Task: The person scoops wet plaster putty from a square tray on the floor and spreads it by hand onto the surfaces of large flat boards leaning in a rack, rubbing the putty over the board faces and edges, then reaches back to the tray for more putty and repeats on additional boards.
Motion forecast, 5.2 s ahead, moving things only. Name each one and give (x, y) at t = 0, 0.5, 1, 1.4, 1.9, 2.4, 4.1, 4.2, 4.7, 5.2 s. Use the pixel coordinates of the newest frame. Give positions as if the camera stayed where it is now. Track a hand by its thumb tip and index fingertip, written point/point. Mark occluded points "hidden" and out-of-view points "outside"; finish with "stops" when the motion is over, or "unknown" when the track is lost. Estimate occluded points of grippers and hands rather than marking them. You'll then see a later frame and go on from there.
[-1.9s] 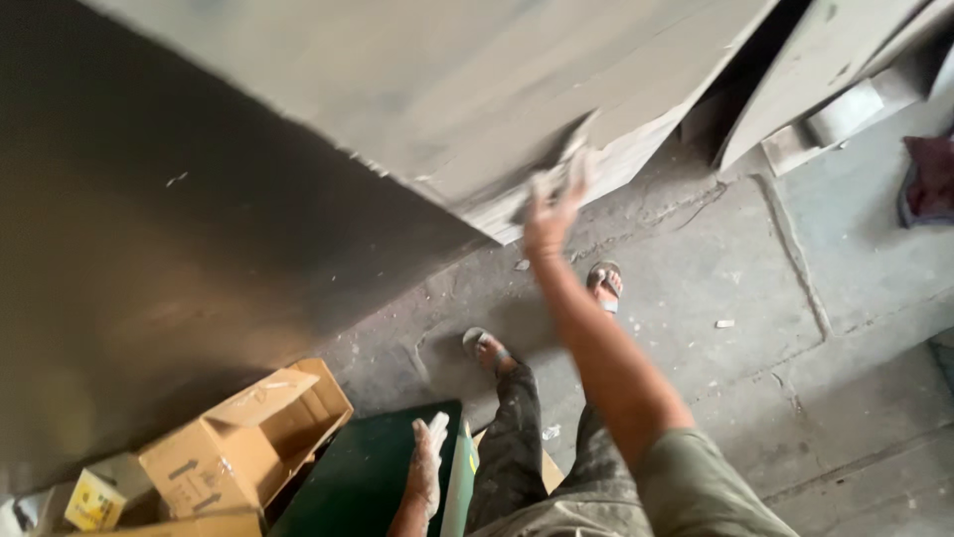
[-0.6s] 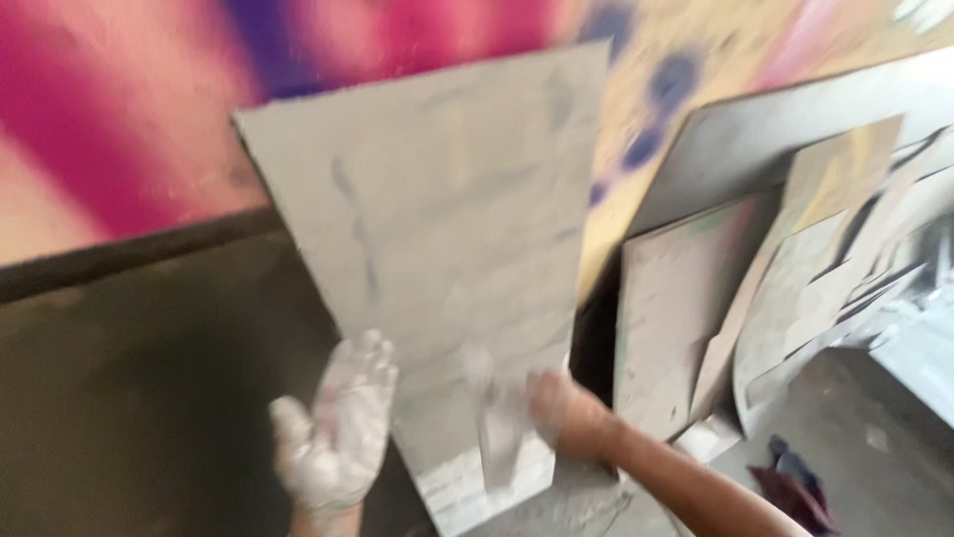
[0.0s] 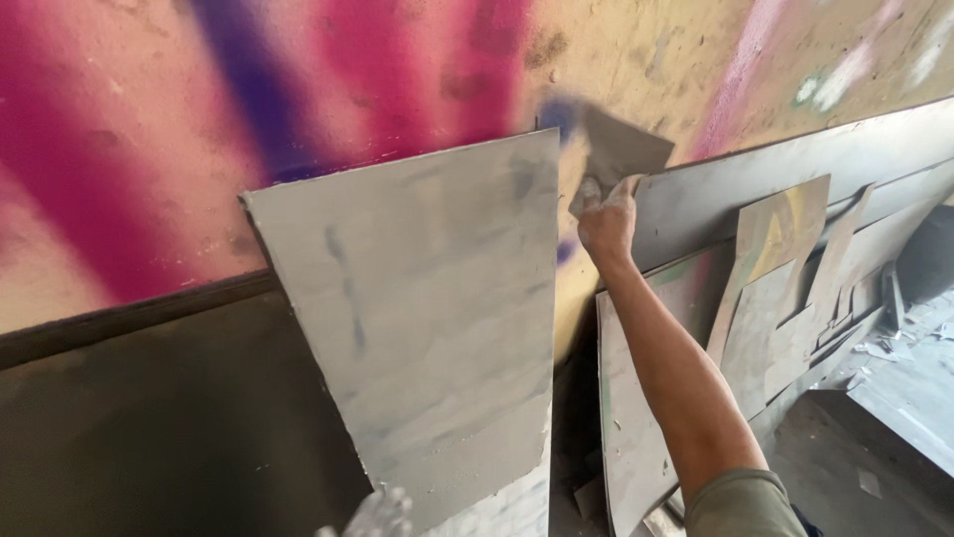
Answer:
wide putty scraper: (614, 154) (253, 266) (463, 260) (418, 185) (349, 188) (410, 362) (387, 335) (387, 354) outside outside
left hand: (347, 468)/(395, 438) (207, 531)/(278, 476) outside/(238, 510) outside outside/(338, 536) (279, 521)/(346, 496) outside outside outside outside
right hand: (571, 186)/(617, 165) (267, 310)/(289, 268) (440, 321)/(470, 280) (392, 227)/(411, 197) (344, 250)/(364, 201) (428, 414)/(430, 381) (380, 366)/(395, 334) (382, 416)/(380, 373) outside outside

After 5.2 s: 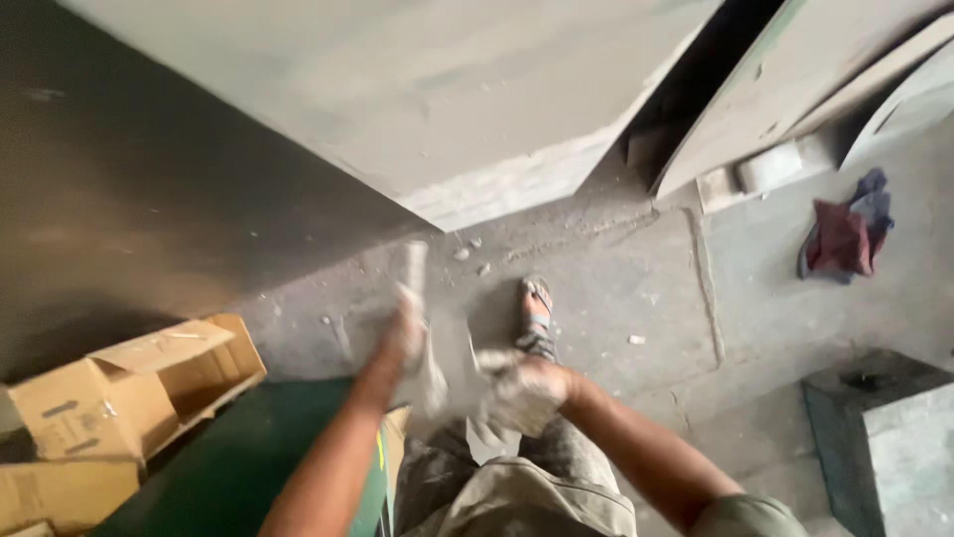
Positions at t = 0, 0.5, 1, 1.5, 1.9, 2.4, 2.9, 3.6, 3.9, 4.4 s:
wide putty scraper: (474, 376) (579, 144) (337, 233) (613, 84) (593, 161) (535, 280) (667, 214) (540, 344) (556, 280) (394, 120)
left hand: (394, 285)/(426, 285) (382, 368)/(404, 361) (362, 385)/(389, 374) (452, 346)/(462, 351) (482, 339)/(488, 343) (483, 280)/(542, 270) (369, 242)/(433, 205) (378, 279)/(399, 227) (342, 322)/(368, 288) (385, 347)/(416, 320)
right hand: (507, 383)/(472, 368) (551, 162)/(584, 137) (324, 259)/(354, 215) (596, 144)/(623, 92) (564, 182)/(584, 151) (556, 333)/(538, 299) (620, 237)/(621, 217) (535, 370)/(528, 328) (532, 356)/(533, 295) (429, 181)/(414, 163)

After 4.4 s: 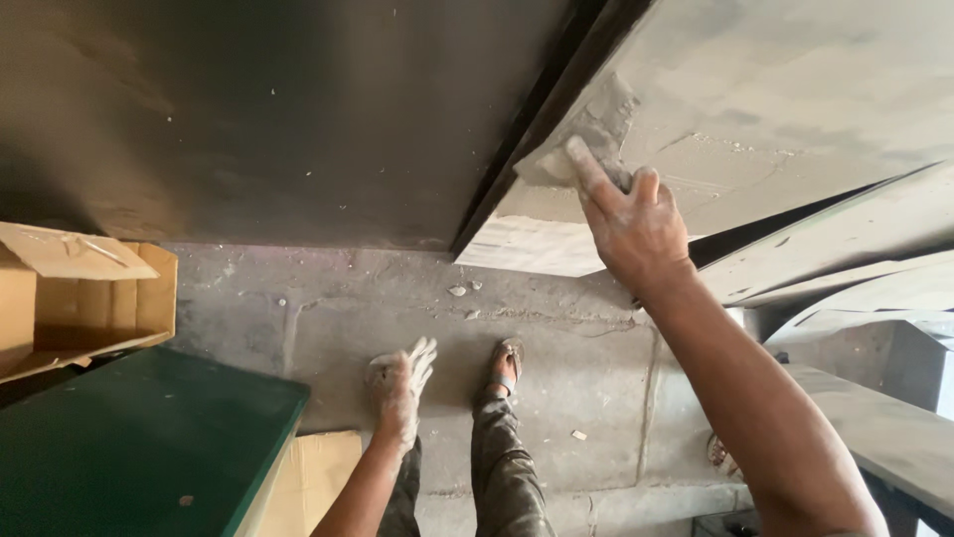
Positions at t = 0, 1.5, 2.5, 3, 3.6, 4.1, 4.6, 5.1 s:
wide putty scraper: (586, 139) (583, 419) (564, 424) (525, 342) (527, 223) (423, 322) (478, 377) (554, 179)
left hand: (399, 353)/(427, 337) (585, 281)/(596, 261) (568, 394)/(567, 352) (426, 290)/(410, 276) (335, 379)/(351, 377) (340, 338)/(412, 314) (357, 287)/(441, 259) (426, 345)/(485, 335)
right hand: (586, 205)/(575, 184) (636, 471)/(587, 409) (580, 460)/(574, 403) (557, 376)/(540, 345) (500, 217)/(549, 221) (443, 374)/(432, 318) (509, 377)/(493, 367) (575, 229)/(557, 199)

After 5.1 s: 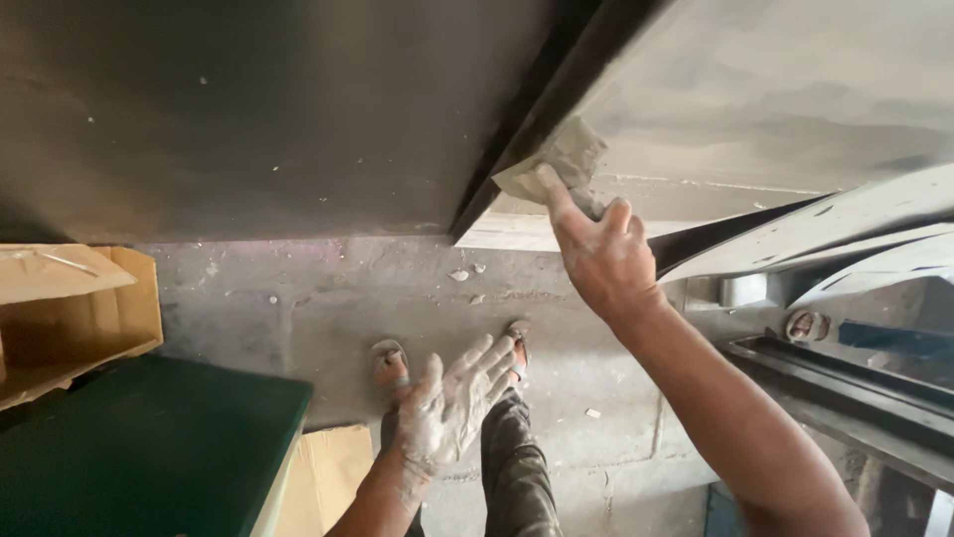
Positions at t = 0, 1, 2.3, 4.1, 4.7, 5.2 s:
wide putty scraper: (559, 164) (805, 270) outside hidden (856, 392) (602, 459)
left hand: (423, 359)/(488, 342) (642, 243)/(687, 238) unknown
right hand: (585, 222)/(564, 188) (777, 312)/(824, 267) outside unknown

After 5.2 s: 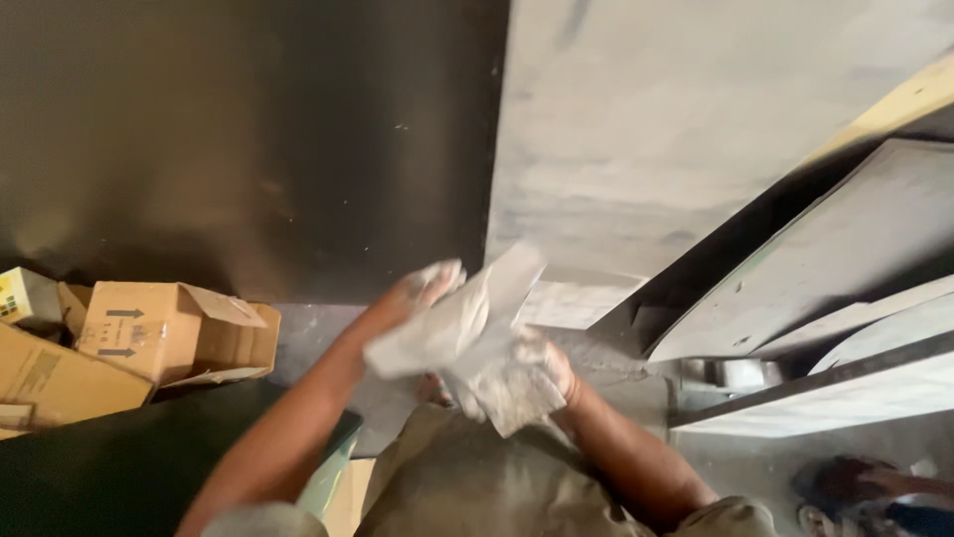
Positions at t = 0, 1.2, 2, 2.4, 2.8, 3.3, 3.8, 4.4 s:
wide putty scraper: (474, 336) (403, 249) (407, 307) (387, 373) (334, 398) (308, 420) (324, 371) (379, 364)
tall grey putty-coated board: (656, 134) (668, 193) (845, 424) (679, 379) (559, 339) (487, 250) (503, 232) (638, 184)
left hand: (446, 279)/(452, 271) (397, 301)/(406, 285) (417, 330)/(421, 321) (402, 403)/(394, 401) (358, 425)/(357, 411) (329, 449)/(329, 440) (340, 406)/(339, 390) (395, 407)/(391, 389)
right hand: (518, 347)/(477, 320) (504, 269)/(508, 257) (634, 352)/(642, 354) (733, 394)/(743, 396) (668, 378)/(667, 383) (564, 300)/(566, 300) (659, 200)/(634, 222) (836, 186)/(814, 152)

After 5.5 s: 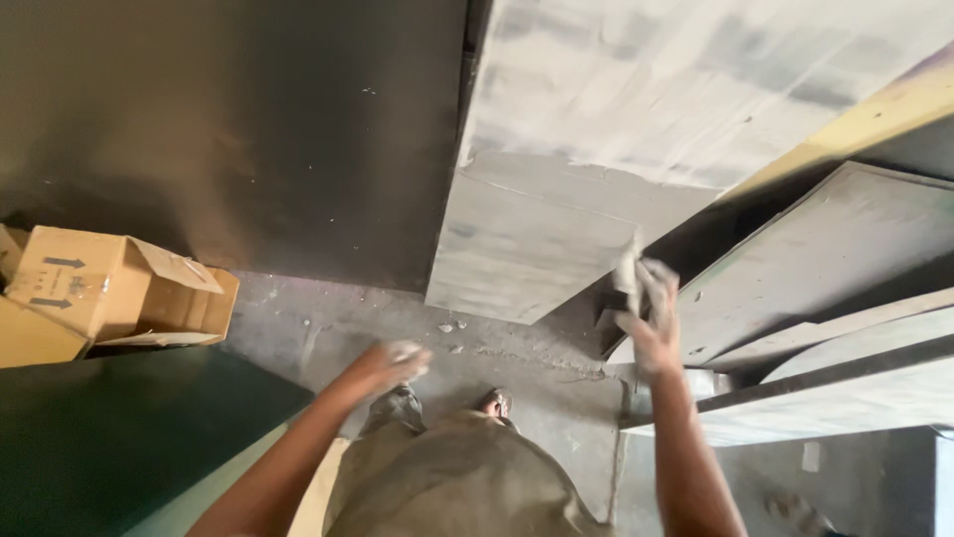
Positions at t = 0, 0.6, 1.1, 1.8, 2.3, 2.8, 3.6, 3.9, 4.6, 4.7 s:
wide putty scraper: (629, 276) (673, 170) (806, 221) (505, 166) (423, 267) (457, 293) (652, 251) (721, 268) (531, 58) (535, 60)
left hand: (431, 356)/(427, 367) (426, 330)/(426, 336) (442, 351)/(436, 356) (344, 361)/(347, 363) (357, 247)/(422, 264) (339, 201)/(401, 200) (367, 300)/(403, 307) (420, 310)/(454, 317) (407, 286)/(445, 289) (420, 286)/(455, 290)
right hand: (620, 318)/(621, 279) (698, 209)/(672, 188) (767, 263)/(780, 236) (464, 196)/(497, 163) (434, 322)/(429, 275) (464, 323)/(455, 292) (659, 302)/(647, 273) (690, 314)/(702, 288) (558, 114)/(534, 87) (564, 119)/(541, 92)

